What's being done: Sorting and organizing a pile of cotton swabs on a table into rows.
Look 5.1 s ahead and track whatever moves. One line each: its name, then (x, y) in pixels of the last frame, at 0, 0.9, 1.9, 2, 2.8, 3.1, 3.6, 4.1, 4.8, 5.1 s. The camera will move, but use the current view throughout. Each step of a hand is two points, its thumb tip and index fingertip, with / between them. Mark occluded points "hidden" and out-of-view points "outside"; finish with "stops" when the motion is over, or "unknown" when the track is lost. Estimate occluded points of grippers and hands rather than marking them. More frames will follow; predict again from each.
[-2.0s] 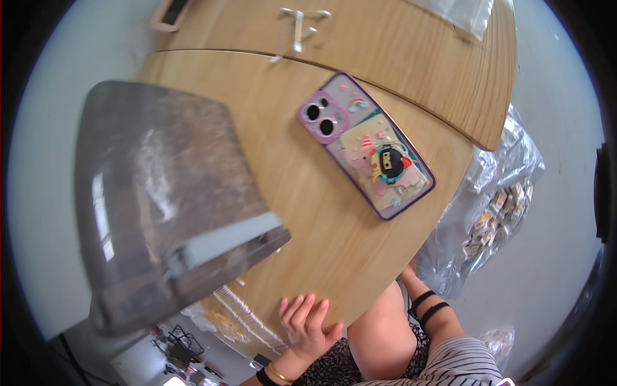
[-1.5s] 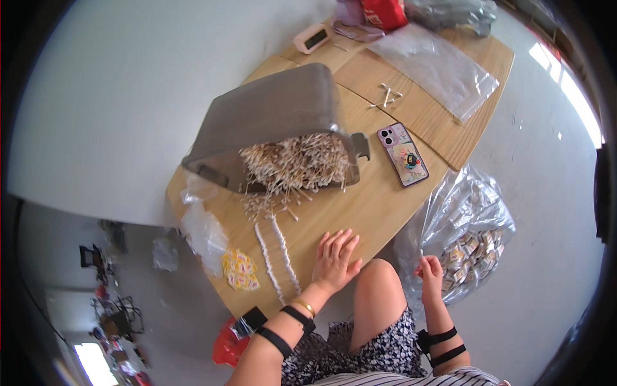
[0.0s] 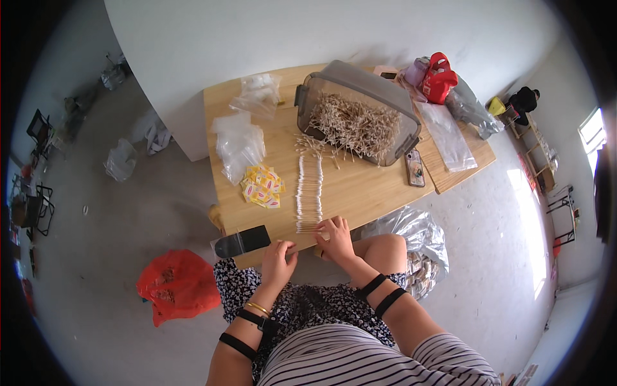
first bunch of cotton swabs: (308, 227) (307, 224) (308, 223) (308, 223) (308, 226) (308, 227) (303, 229) (292, 235) hidden hidden
yellow paper label: hidden hidden hidden hidden hidden hidden hidden hidden (255, 192) (239, 190)
left hand: (296, 255)/(293, 247) (305, 240)/(295, 217) (304, 240)/(302, 218) (304, 240)/(302, 218) (310, 237)/(301, 217) (307, 240)/(296, 218) (311, 241)/(289, 215) (263, 219)/(253, 206) (254, 192)/(247, 195) (234, 195)/(234, 195)
right hand: (318, 237)/(320, 227) (312, 226)/(311, 215) (316, 226)/(313, 215) (317, 224)/(314, 214) (304, 244)/(316, 215) (303, 245)/(316, 216) (299, 245)/(308, 218) (285, 254)/(296, 222) unknown

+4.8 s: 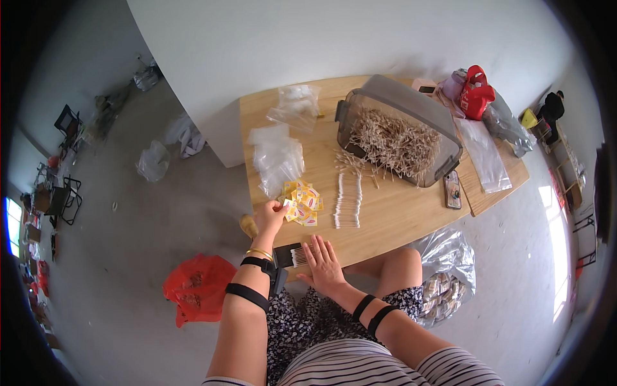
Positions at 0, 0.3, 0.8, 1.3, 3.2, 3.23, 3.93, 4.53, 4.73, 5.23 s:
yellow paper label: (289, 207) (274, 205) (288, 262) (295, 260) (271, 258) (271, 258) (263, 259) stops
left hand: (289, 206)/(281, 209) (269, 209)/(268, 209) (284, 253)/(285, 246) (292, 250)/(288, 245) (255, 252)/(240, 245) (251, 251)/(232, 243) (270, 257)/(261, 253) (231, 266)/(230, 260) (245, 273)/(243, 266) (319, 266)/(314, 252)

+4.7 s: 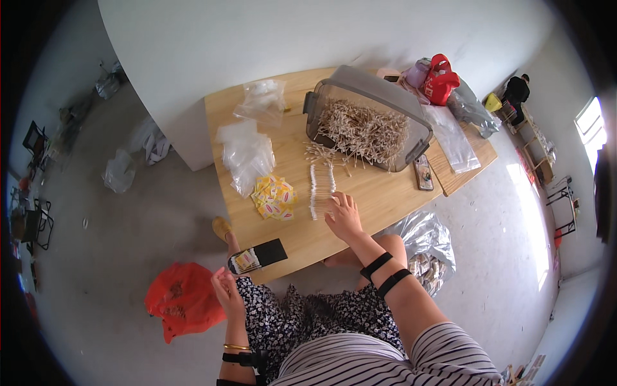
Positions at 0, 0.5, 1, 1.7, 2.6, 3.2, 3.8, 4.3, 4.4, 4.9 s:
second bunch of cotton swabs: (323, 207) (322, 209) (320, 206) (320, 209) (324, 219) (314, 222) stops
left hand: (228, 276)/(224, 269) (302, 259)/(295, 245) (323, 237)/(316, 217) (320, 244)/(315, 225) (326, 237)/(312, 213) (320, 236)/(299, 212) (310, 229)/(296, 209) (317, 227)/(306, 211) (316, 224)/(305, 207) (321, 233)/(310, 215)
right hand: (327, 214)/(327, 201) (325, 212)/(323, 203) (326, 200)/(329, 198) (324, 207)/(325, 204) (337, 223)/(336, 211) (310, 239)/(319, 210) stops

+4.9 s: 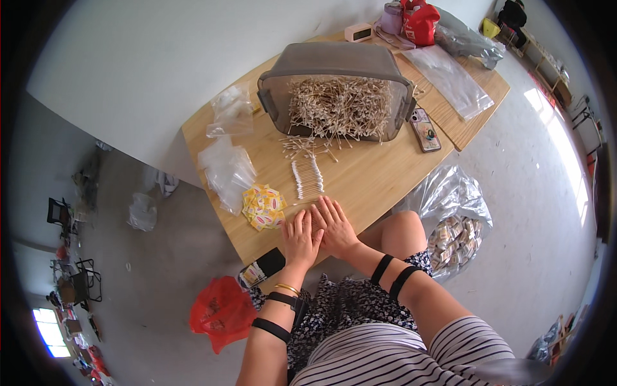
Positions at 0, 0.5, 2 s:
second bunch of cotton swabs: (311, 218) (312, 223) (276, 258)
left hand: (322, 229)/(308, 212) (319, 236)/(295, 216) (241, 263)/(256, 270)
right hand: (313, 236)/(314, 205) (315, 240)/(320, 203) (286, 265)/(276, 243)

